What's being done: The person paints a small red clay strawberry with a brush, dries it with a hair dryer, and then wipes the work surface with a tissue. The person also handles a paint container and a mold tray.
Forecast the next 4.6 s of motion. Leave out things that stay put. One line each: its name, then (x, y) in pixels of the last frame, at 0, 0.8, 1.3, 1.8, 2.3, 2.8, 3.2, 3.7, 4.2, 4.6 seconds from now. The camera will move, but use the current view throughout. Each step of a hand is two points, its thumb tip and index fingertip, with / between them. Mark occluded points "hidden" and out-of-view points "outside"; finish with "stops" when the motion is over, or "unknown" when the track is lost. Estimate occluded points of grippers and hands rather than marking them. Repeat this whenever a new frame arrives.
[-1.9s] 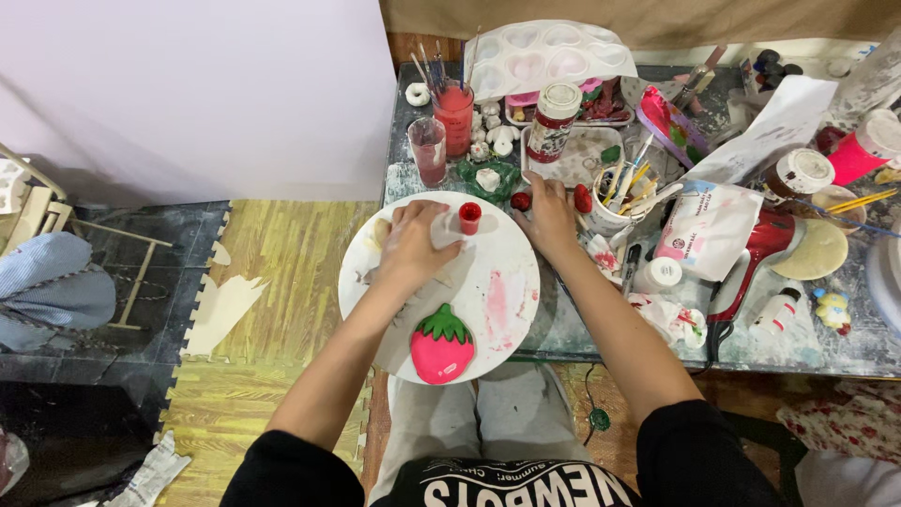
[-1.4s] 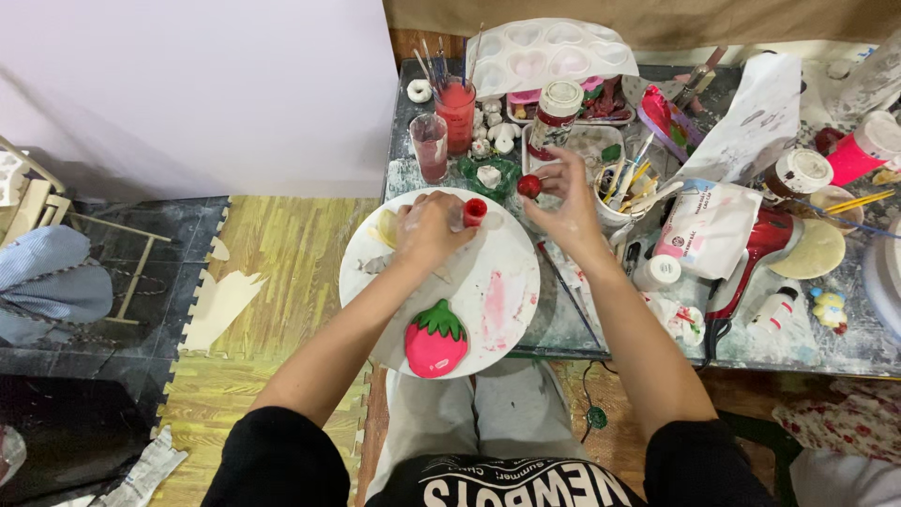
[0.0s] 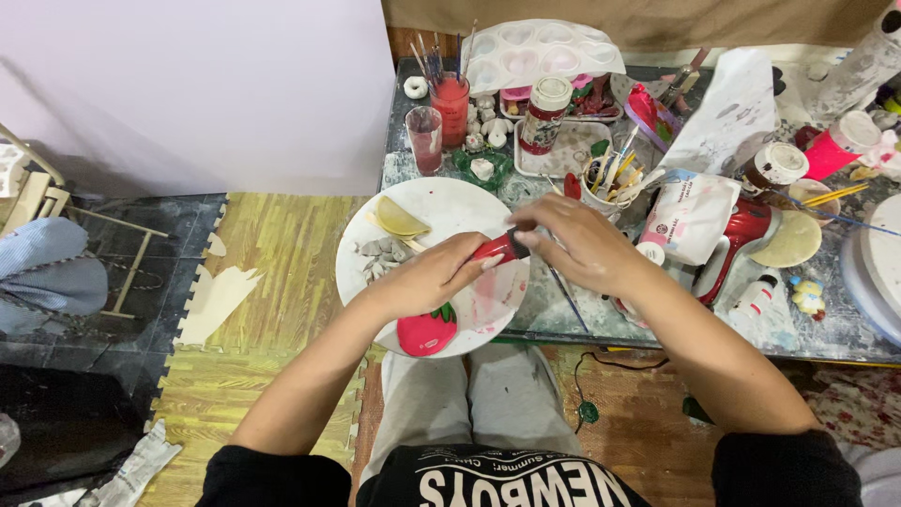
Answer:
small red paint bottle: (491, 252) (502, 253) (530, 125) (578, 141) (572, 135) stops
black bottle cap with red inside: (518, 245) (524, 242) (562, 169) (584, 128) (576, 123) stops
clay strawberry: (427, 331) (427, 331) (427, 331) (427, 331) (429, 319) (443, 316) (447, 316) (483, 296) (479, 297) (497, 291)
left hand: (486, 268)/(485, 257) (498, 268)/(498, 256) (504, 153)/(498, 101) (401, 300)/(399, 246) (420, 366)/(426, 281) (445, 355)/(429, 279) (453, 358)/(429, 279) (480, 336)/(464, 261) (470, 332)/(461, 267) (488, 338)/(455, 274)
right hand: (524, 252)/(515, 218) (531, 259)/(527, 233) (551, 113)/(555, 128) (586, 150)/(591, 122) (604, 59)/(609, 46) (478, 347)/(487, 286) (449, 363)/(473, 294) (477, 333)/(510, 266) (459, 334)/(498, 261) (481, 321)/(515, 254)

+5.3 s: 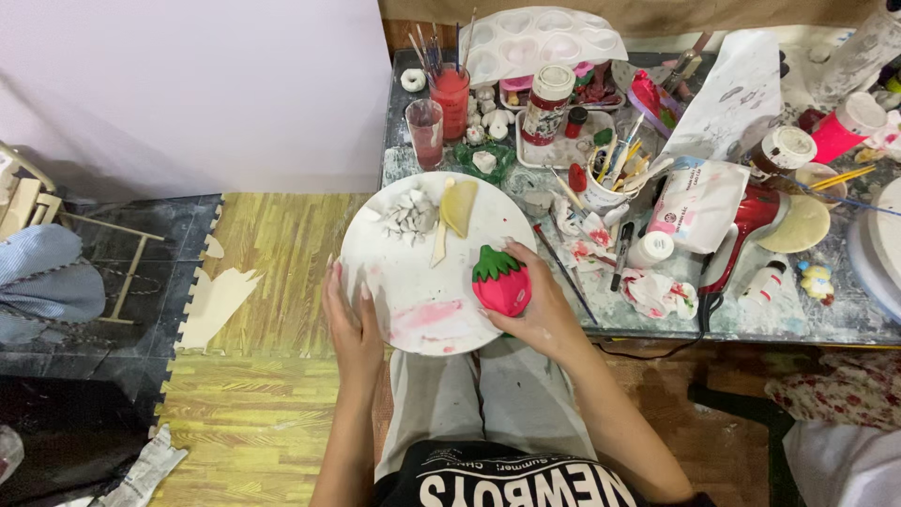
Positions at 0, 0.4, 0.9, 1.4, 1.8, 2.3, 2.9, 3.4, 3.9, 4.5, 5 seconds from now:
clay strawberry: (501, 282) (492, 286) (520, 291) stops
white round turntable: (439, 263) (438, 260) (463, 261) (474, 252) (472, 256) (468, 251) (480, 250) stops
yellow sponge piece: (459, 206) (459, 206) (459, 206) (459, 206) (521, 194) (508, 187) stops
white bottle with black cap: (764, 282) (764, 282) (764, 282) (764, 282) (764, 282) (764, 282) (764, 282) (764, 282) (770, 267) (562, 246) (491, 248)
thin red-stained wipe: (771, 308) (771, 308) (771, 308) (771, 308) (771, 308) (771, 308) (771, 308) (771, 308) (754, 268) (578, 268) (568, 263)
left hand: (365, 291)/(339, 266) (357, 285)/(332, 260) (378, 274)/(355, 249) (428, 254)/(422, 222) (504, 227)/(523, 207) (479, 239)/(495, 218) (420, 286)/(417, 257) (491, 284)/(507, 253) (535, 285)/(554, 251) (568, 254)/(572, 237) (485, 256)/(492, 238)
right hand: (488, 315)/(514, 244) (480, 326)/(505, 251) (564, 280)/(579, 250) (579, 271)/(584, 238) (563, 253)/(570, 231) (561, 265)/(575, 236) (523, 327)/(563, 269) (668, 290)/(684, 274) (745, 273)/(798, 264) (568, 281)/(573, 263) (594, 264)/(585, 254)

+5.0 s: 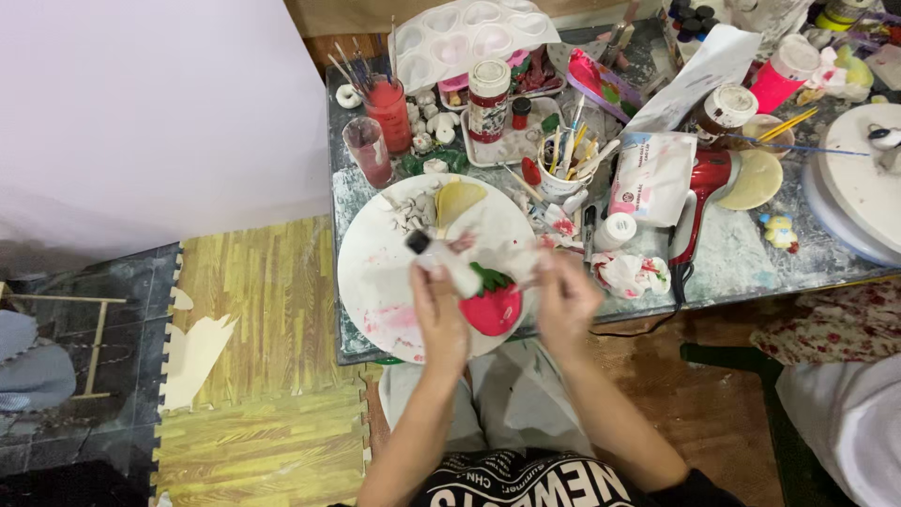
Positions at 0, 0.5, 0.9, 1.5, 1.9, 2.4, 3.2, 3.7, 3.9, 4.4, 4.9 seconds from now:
white bottle with black cap: (442, 262) (371, 268) (375, 272) (355, 276) (309, 318) (272, 352) (393, 338) (487, 226) (480, 233) (474, 221) (474, 221)
purple paint tray: (602, 86) (602, 86) (595, 93) (596, 21) (458, 62) (352, 283) (348, 276) (348, 276) (353, 282) stops
crumpled white tissue: (625, 273) (625, 273) (625, 273) (625, 273) (625, 273) (625, 273) (625, 273) (625, 273) (625, 273) (625, 272) (656, 245)
left hand: (436, 271)/(443, 251) (371, 273)/(367, 257) (372, 277)/(368, 263) (361, 282)/(362, 264) (305, 321)/(310, 303) (261, 357)/(264, 337) (421, 341)/(397, 322) (269, 348)/(263, 322) (267, 337)/(291, 304) (283, 332)/(294, 305) (297, 336)/(297, 312)
right hand: (545, 259)/(536, 251) (644, 84)/(641, 72) (626, 117)/(616, 54) (600, 59)/outside (491, 128)/(486, 26) (377, 321)/(320, 239) (429, 332)/(405, 291) (475, 242)/(484, 212) (479, 255)/(486, 210) (621, 279)/(622, 260) (666, 251)/(681, 236)

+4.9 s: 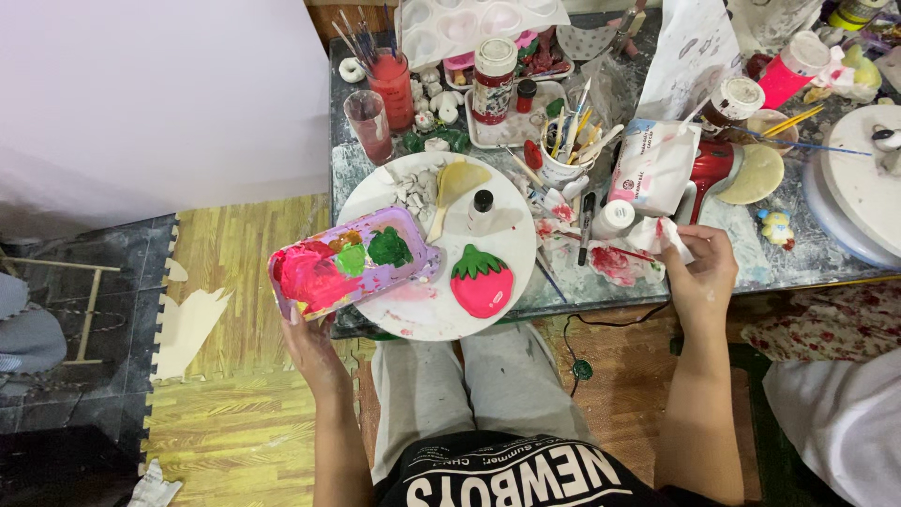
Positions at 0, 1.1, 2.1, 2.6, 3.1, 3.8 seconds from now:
purple paint tray: (351, 263) (361, 272) (377, 272) (372, 273) (370, 271) (378, 274)
crumpled white tissue: (657, 237) (387, 236) (409, 257) (403, 262) (398, 269) (407, 250)
left hand: (291, 312)/(292, 289) (292, 308)/(293, 284) (299, 305)/(299, 280) (297, 302)/(301, 280) (300, 300)/(302, 278) (311, 305)/(312, 280)
right hand: (667, 243)/(682, 229) (409, 241)/(394, 238) (424, 256)/(413, 248) (420, 264)/(409, 260) (413, 271)/(404, 260) (428, 249)/(410, 242)

